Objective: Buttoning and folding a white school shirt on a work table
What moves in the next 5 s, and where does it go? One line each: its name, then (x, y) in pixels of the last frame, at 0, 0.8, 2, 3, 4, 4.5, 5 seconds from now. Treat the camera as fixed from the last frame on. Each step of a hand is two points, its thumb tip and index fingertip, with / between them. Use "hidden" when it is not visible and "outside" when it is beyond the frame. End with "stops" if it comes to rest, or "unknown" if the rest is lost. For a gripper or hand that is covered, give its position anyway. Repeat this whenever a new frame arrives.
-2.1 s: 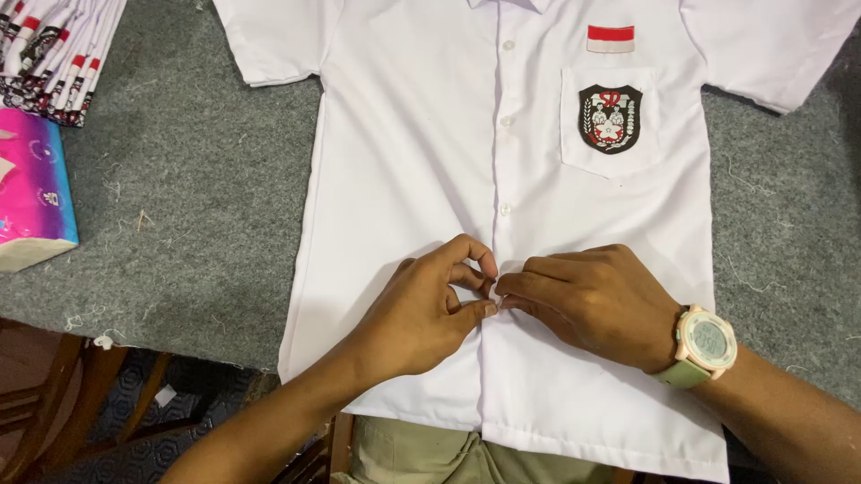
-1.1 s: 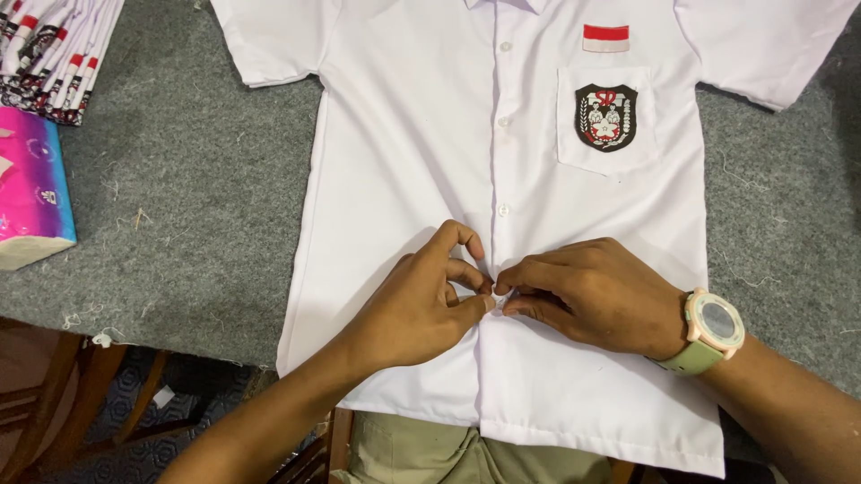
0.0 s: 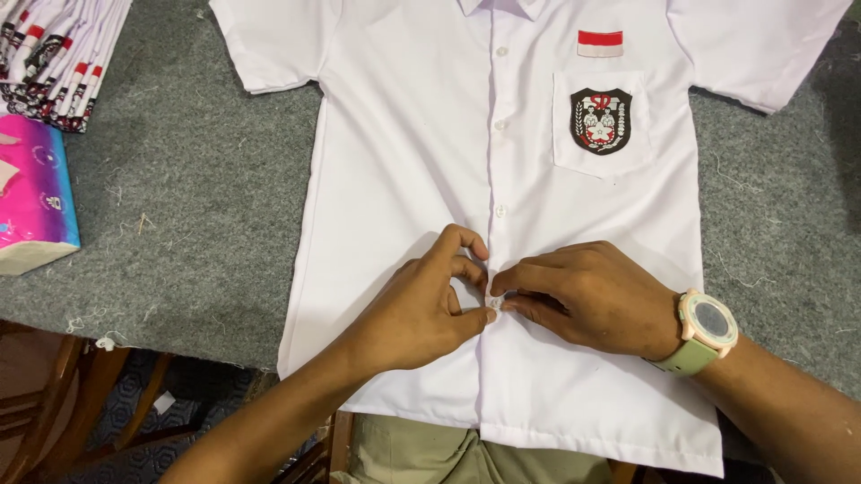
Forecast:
white short-sleeved school shirt: (498, 177) (501, 180) (499, 194) (497, 189) (501, 193) stops
left hand: (484, 314)/(482, 260) (288, 252)/(283, 262) (533, 248)/(527, 216) (542, 336)/(596, 293) (540, 358)/(605, 316) (546, 368)/(611, 374) (535, 379)/(561, 381)
right hand: (506, 302)/(495, 292) (676, 284)/(721, 236) (498, 16)/outside outside outside outside outside

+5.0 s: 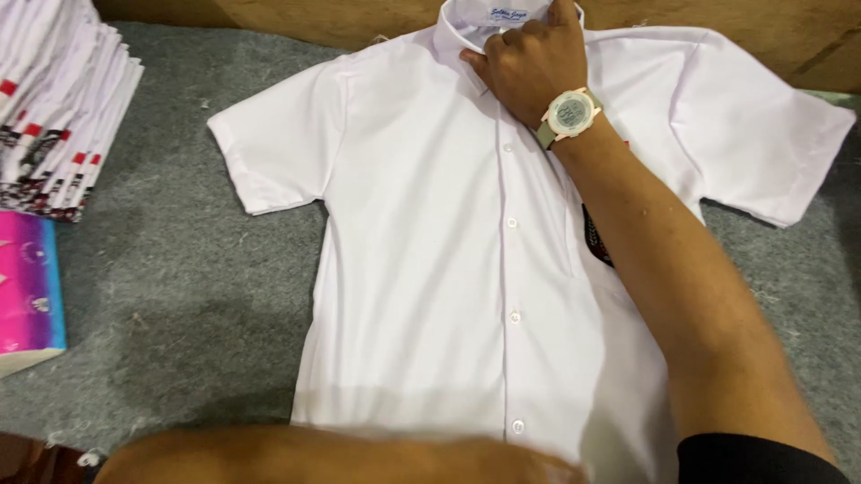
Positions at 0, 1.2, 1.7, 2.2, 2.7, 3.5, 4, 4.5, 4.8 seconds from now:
left hand: outside (310, 65)/(306, 58) (295, 52)/(289, 65) (299, 27)/(291, 15) (425, 53)/outside (329, 51)/(342, 1) (317, 81)/(322, 57) (296, 85)/(314, 49) (297, 69)/(313, 35)
right hand: (463, 47)/(507, 61) (736, 82)/(757, 79) (819, 48)/(825, 50) (825, 50)/(838, 52) (751, 87)/(725, 35) (796, 91)/(765, 62) (748, 57)/(767, 49) (732, 49)/(772, 101) (767, 38)/(781, 86)

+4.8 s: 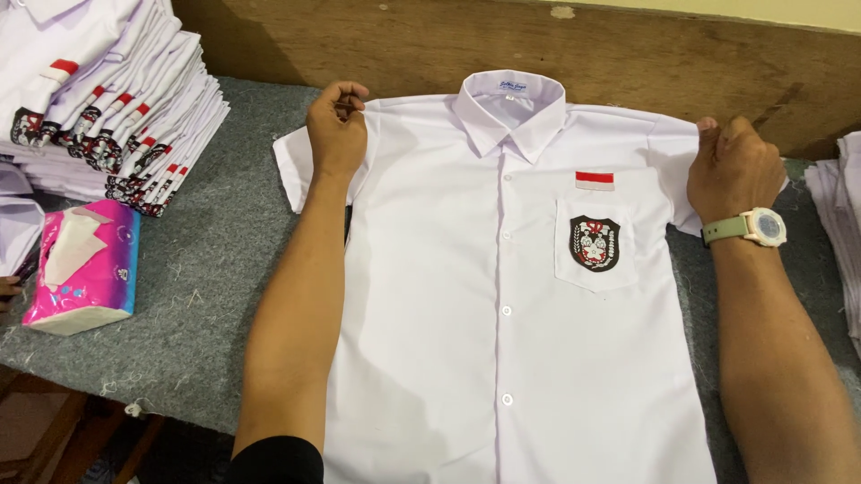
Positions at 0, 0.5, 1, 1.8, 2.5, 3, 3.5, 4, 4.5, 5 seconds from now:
left hand: (350, 118)/(366, 95) (474, 137)/(488, 123) (489, 167)/(486, 145) (498, 252)/(502, 223) (500, 267)/(492, 217) (494, 264)/(491, 241) (489, 252)/(497, 229) (499, 269)/(494, 216) (508, 283)/(507, 228) (505, 264)/(498, 207)
right hand: (706, 118)/(723, 154) (637, 161)/(661, 155) (550, 193)/(563, 158) (506, 244)/(500, 210) (522, 233)/(508, 202) (514, 236)/(512, 231) (513, 234)/(515, 229) (514, 242)/(508, 222) (495, 282)/(494, 209) (499, 274)/(496, 207)

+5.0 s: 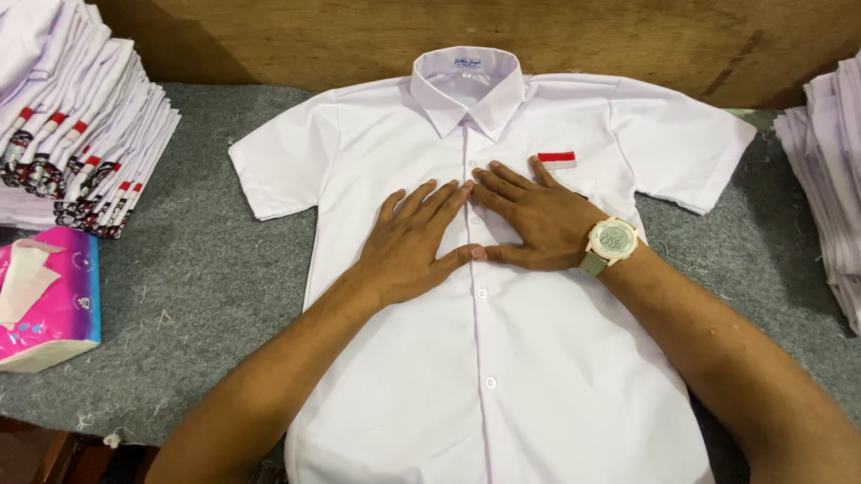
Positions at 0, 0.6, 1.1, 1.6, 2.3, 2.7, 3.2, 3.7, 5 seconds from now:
left hand: (478, 249)/(467, 190) (488, 283)/(466, 194) (489, 296)/(483, 259) (480, 300)/(476, 290) (480, 303)/(465, 292) (478, 315)/(480, 286) (481, 313)/(477, 272) (483, 331)/(461, 242) outside
right hand: (475, 259)/(466, 190) (471, 252)/(469, 192) (482, 252)/(468, 205) (472, 246)/(470, 237) (473, 245)/(470, 237) (477, 247)/(467, 232) (479, 241)/(470, 227) (482, 304)/(457, 217) (482, 302)/(459, 245)

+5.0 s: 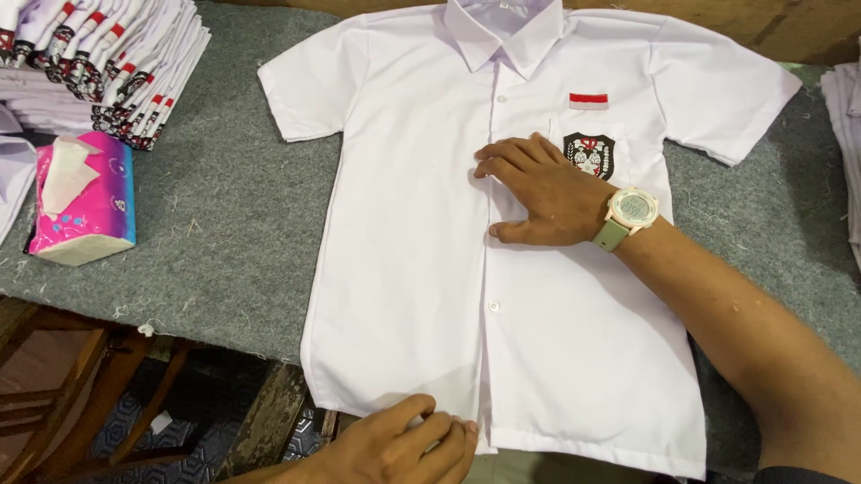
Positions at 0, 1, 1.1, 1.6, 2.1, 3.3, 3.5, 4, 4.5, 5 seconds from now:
left hand: (463, 429)/(470, 430) (429, 453)/(430, 351) (362, 426)/(344, 335) (397, 459)/(391, 361) (274, 384)/(203, 347) (467, 83)/(465, 64) (548, 5)/outside outside outside outside
right hand: (495, 235)/(478, 178) (493, 231)/(476, 173) (493, 232)/(475, 176) (493, 231)/(476, 175) (493, 231)/(476, 175) (733, 67)/(754, 38) (740, 81)/(763, 56) (785, 63)/(790, 49) outside outside

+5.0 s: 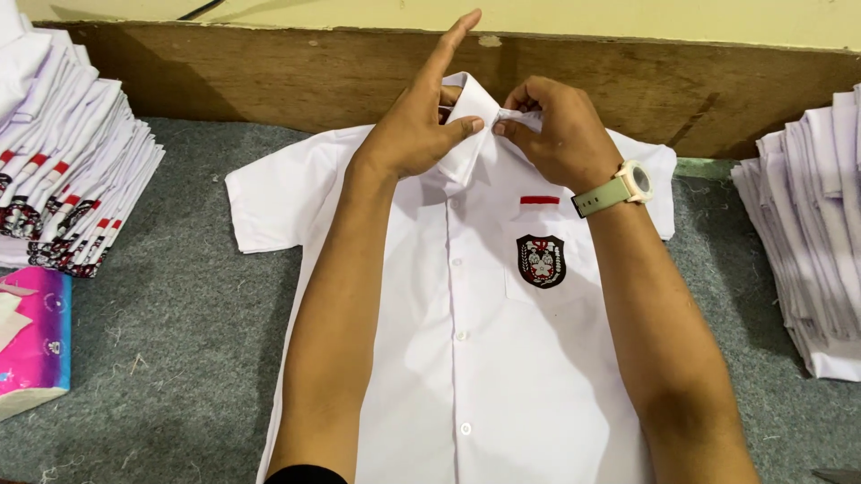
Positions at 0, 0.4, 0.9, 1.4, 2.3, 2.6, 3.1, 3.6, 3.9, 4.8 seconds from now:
left hand: (479, 127)/(476, 15) (496, 119)/(485, 42) (482, 135)/(468, 64) (481, 138)/(486, 139) (439, 90)/(437, 91) (455, 109)/(453, 97) (456, 120)/(458, 111) (399, 118)/(445, 104) (426, 98)/(458, 92) (359, 68)/(377, 67)
right hand: (497, 127)/(509, 114) (503, 110)/(502, 127) (528, 98)/(523, 116) (491, 103)/(495, 72) (511, 118)/(497, 123) (504, 104)/(498, 107) (500, 121)/(521, 130) (530, 104)/(544, 126) (537, 98)/(541, 117) (582, 118)/(604, 114)

